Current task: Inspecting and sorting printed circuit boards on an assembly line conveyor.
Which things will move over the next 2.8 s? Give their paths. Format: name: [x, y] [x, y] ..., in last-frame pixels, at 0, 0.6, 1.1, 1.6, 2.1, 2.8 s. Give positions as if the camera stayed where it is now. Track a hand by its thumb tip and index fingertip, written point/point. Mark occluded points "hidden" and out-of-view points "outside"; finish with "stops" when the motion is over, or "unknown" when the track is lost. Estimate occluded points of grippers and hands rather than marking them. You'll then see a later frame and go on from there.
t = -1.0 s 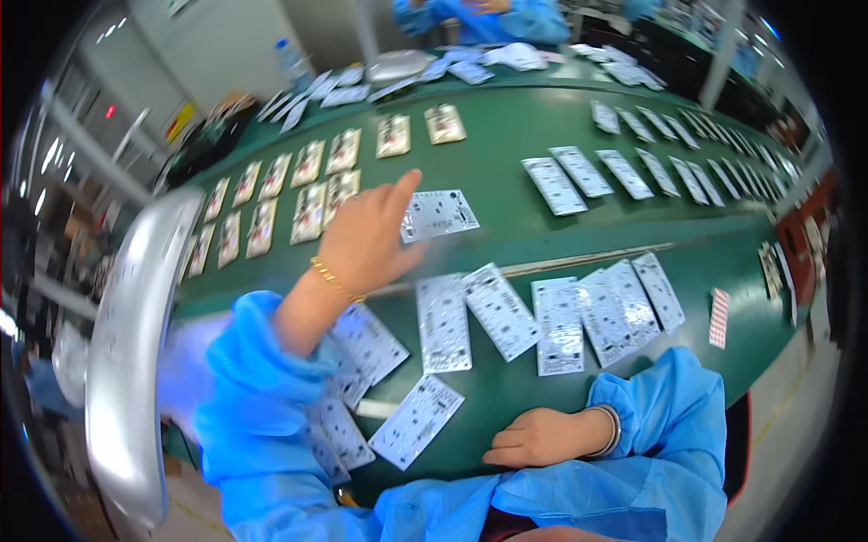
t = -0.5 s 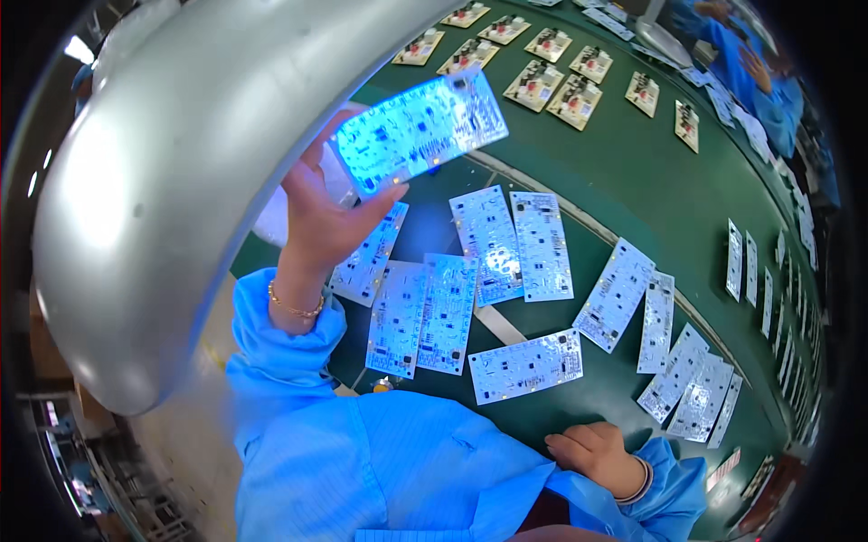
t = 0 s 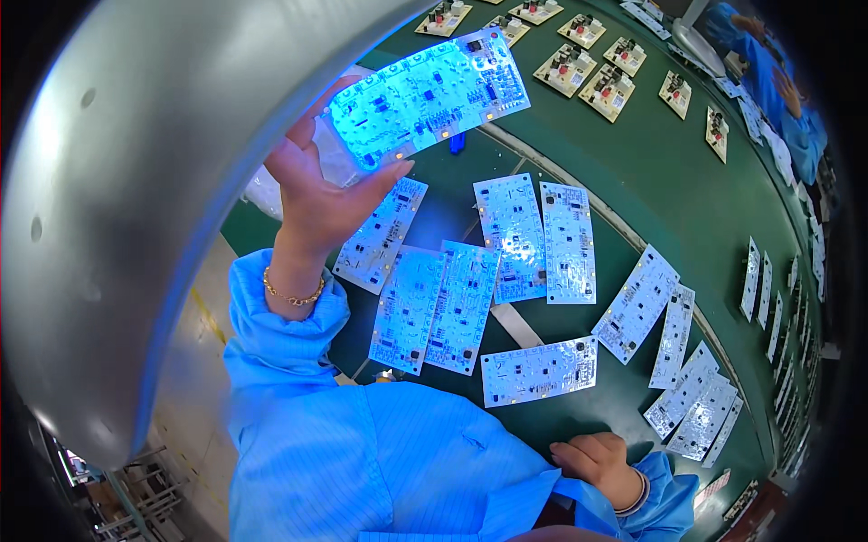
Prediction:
white and beige circuit board: [427, 99] [426, 100] [416, 63] [413, 79] [415, 78] [609, 147]
left hand: [407, 157]/[307, 77] [406, 155]/[311, 74] [385, 130]/[372, 84] [339, 100]/[415, 98] [334, 95]/[422, 95] [642, 103]/[604, 103]

